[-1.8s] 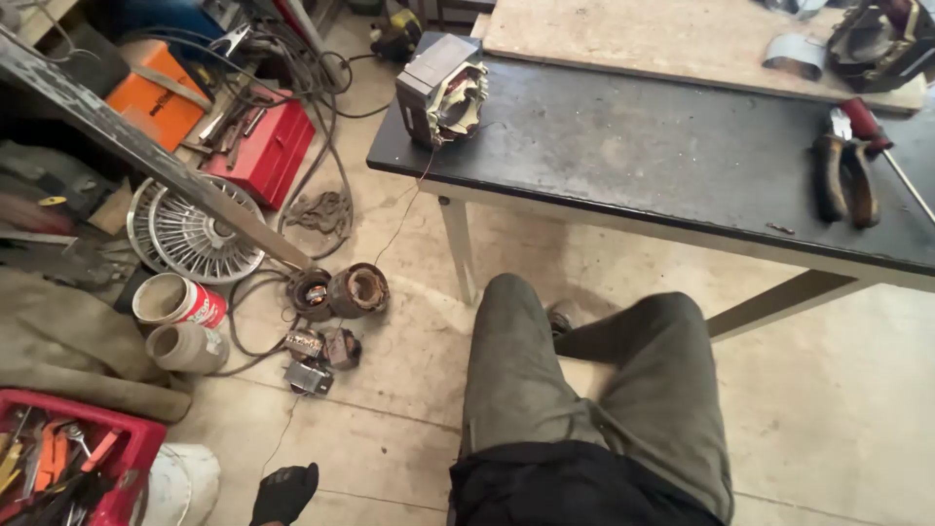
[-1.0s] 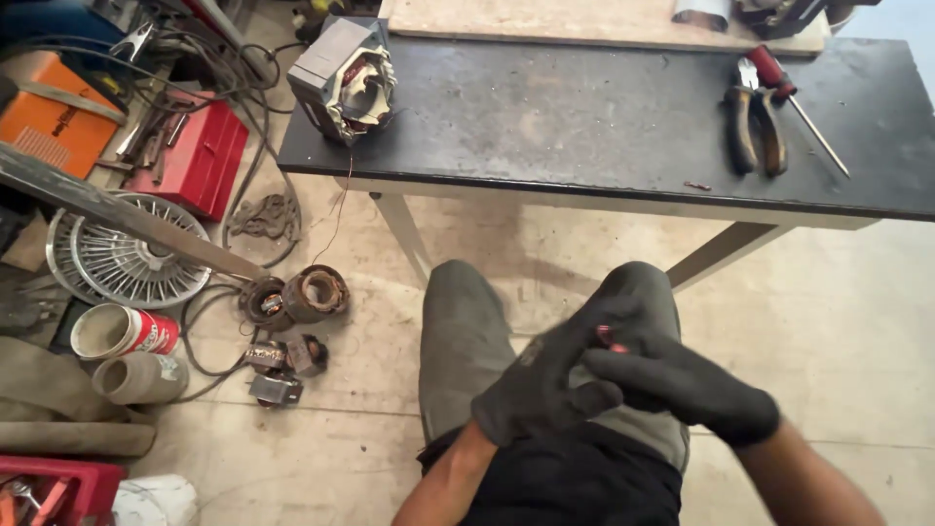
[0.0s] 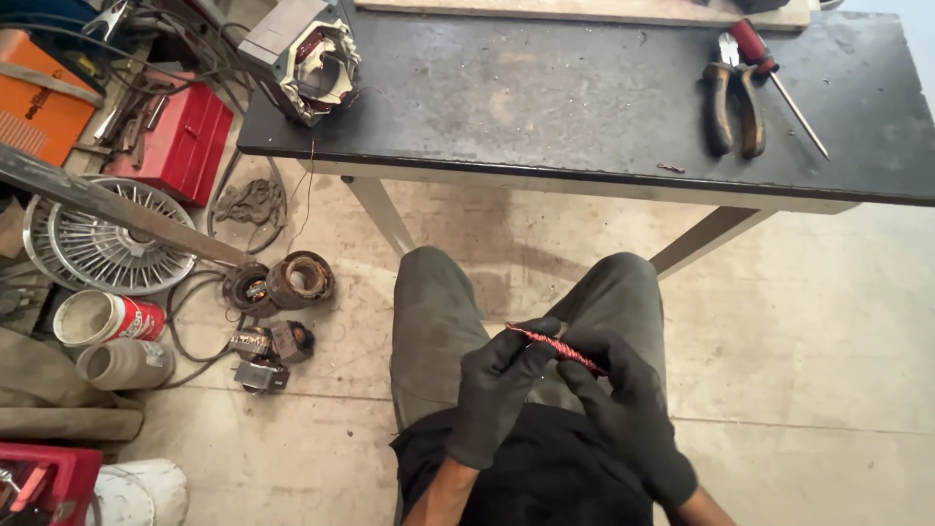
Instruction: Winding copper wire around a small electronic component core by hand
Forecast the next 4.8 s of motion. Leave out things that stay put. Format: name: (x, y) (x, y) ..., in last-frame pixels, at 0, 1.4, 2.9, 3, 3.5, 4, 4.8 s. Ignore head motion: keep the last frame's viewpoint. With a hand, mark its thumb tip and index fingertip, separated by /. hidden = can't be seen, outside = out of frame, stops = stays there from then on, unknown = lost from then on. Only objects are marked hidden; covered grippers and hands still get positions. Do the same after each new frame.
wound copper wire bundle: (560, 348) (539, 348) (534, 341) (541, 348) (536, 343) (521, 342) (534, 355)
left hand: (548, 354)/(552, 326) (535, 353)/(539, 329) (531, 346)/(544, 329) (533, 349)/(543, 330) (538, 354)/(548, 337) (529, 353)/(539, 332) (535, 365)/(547, 340)
right hand: (567, 372)/(567, 351) (569, 363)/(546, 362) (554, 375)/(562, 359) (558, 374)/(560, 350) (558, 372)/(565, 342) (547, 374)/(556, 350) (569, 363)/(553, 387)

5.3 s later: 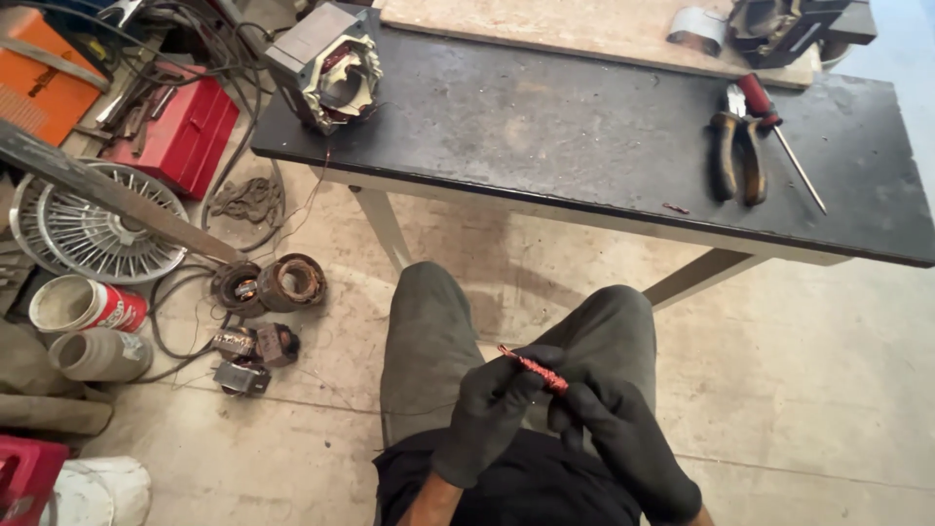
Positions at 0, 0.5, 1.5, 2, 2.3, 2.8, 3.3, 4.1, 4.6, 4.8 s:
right hand: (575, 386)/(548, 395) (585, 384)/(568, 417) (582, 382)/(552, 378) (581, 390)/(562, 395) (567, 396)/(575, 376) (573, 395)/(569, 373) (578, 381)/(561, 388) (565, 396)/(579, 382) (564, 391)/(579, 374) (580, 381)/(569, 393)

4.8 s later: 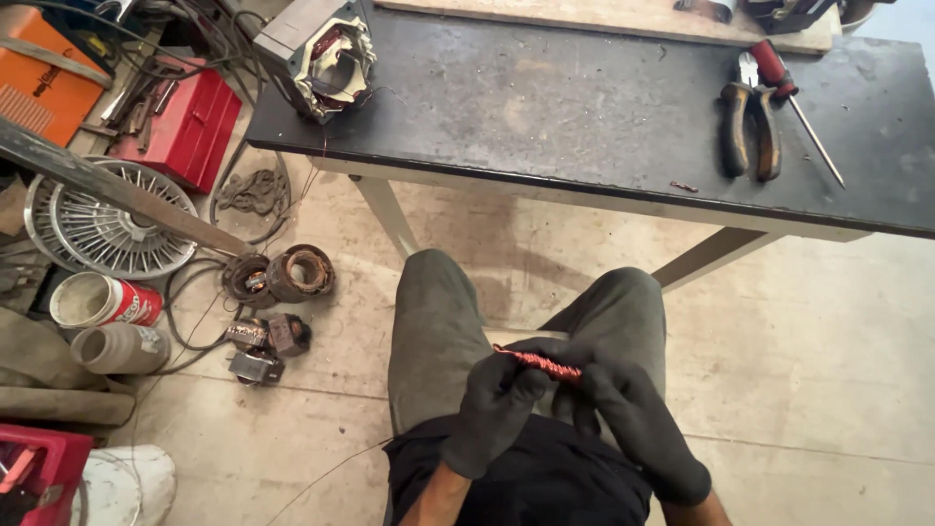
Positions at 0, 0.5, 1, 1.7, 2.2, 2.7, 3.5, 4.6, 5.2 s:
left hand: (546, 375)/(554, 355) (534, 380)/(545, 363) (539, 362)/(555, 342) (543, 367)/(554, 342) (540, 363)/(544, 329) (548, 371)/(553, 337) (541, 367)/(551, 337) (538, 368)/(546, 337) (540, 373)/(550, 345)
right hand: (580, 374)/(569, 385) (576, 376)/(548, 367) (582, 387)/(578, 355) (586, 377)/(560, 381) (568, 374)/(582, 338) (588, 366)/(576, 354) (568, 388)/(575, 358) (565, 387)/(570, 370) (576, 401)/(581, 363)

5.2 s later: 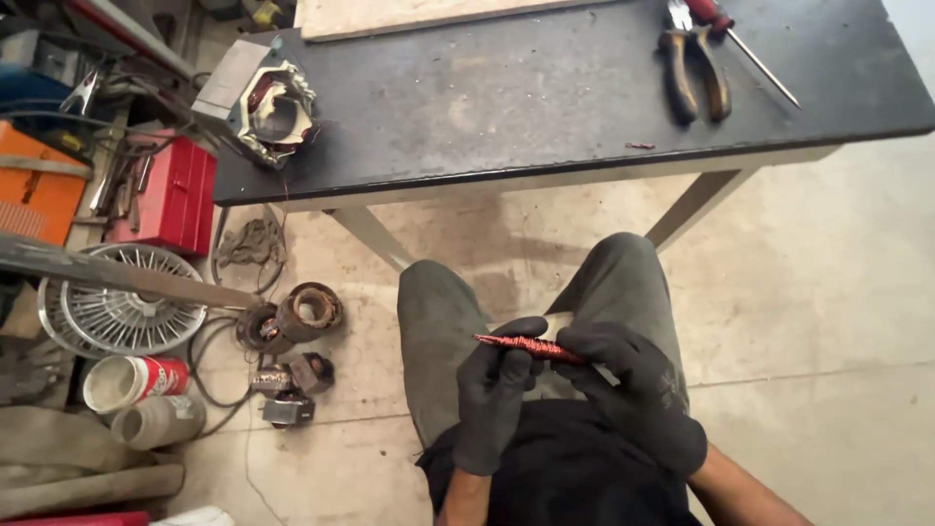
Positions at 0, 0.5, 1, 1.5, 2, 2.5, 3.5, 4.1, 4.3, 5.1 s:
right hand: (570, 376)/(566, 339) (574, 381)/(570, 349) (573, 373)/(566, 355) (569, 367)/(562, 349) (569, 355)/(560, 376) (574, 353)/(554, 368) (571, 357)/(552, 351) (574, 355)/(560, 364) (563, 364)/(558, 351) (561, 373)/(565, 351)

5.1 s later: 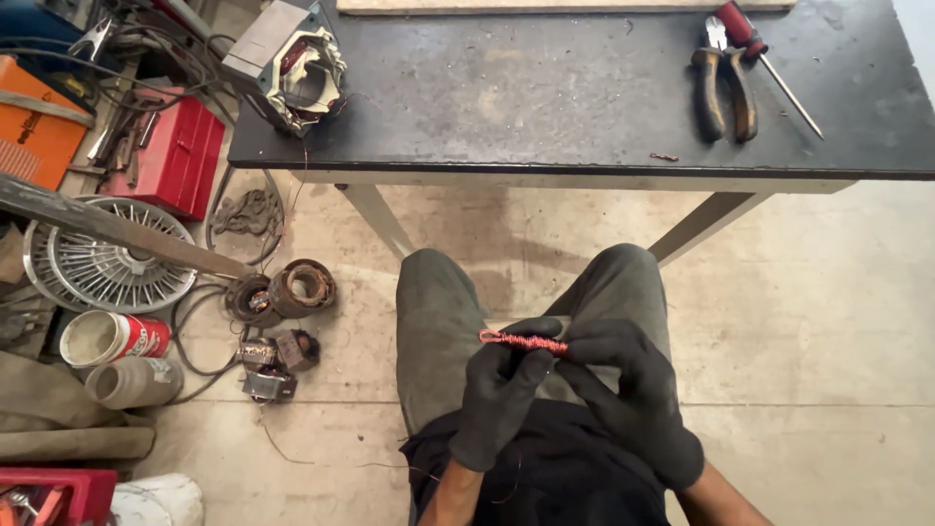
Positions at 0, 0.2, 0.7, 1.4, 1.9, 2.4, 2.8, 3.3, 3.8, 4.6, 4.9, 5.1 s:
right hand: (566, 375)/(573, 354) (583, 355)/(564, 362) (573, 367)/(568, 373) (583, 356)/(562, 371) (583, 360)/(565, 363) (566, 376)/(571, 348) (570, 371)/(572, 345) (576, 370)/(569, 342) (579, 363)/(562, 348) (567, 365)/(573, 352) (588, 341)/(571, 371) (579, 363)/(575, 348)

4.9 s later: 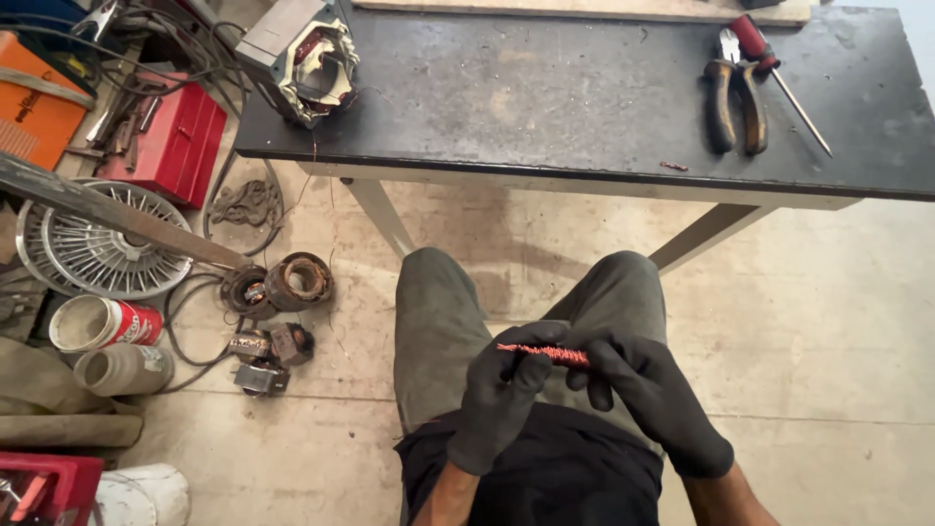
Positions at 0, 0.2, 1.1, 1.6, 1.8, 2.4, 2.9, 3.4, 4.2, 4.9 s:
left hand: (546, 364)/(556, 332) (542, 352)/(555, 323) (542, 355)/(554, 328) (546, 358)/(558, 330) (545, 355)/(559, 324) (539, 346)/(556, 321) (542, 353)/(557, 329) (541, 359)/(548, 358) (543, 370)/(561, 336) (554, 368)/(561, 331)
right hand: (597, 345)/(579, 374) (587, 366)/(585, 351) (590, 362)/(572, 369) (592, 367)/(565, 351) (576, 375)/(576, 350) (576, 366)/(577, 341) (591, 357)/(571, 357) (591, 380)/(572, 353) (600, 348)/(570, 361) (589, 367)/(570, 349)

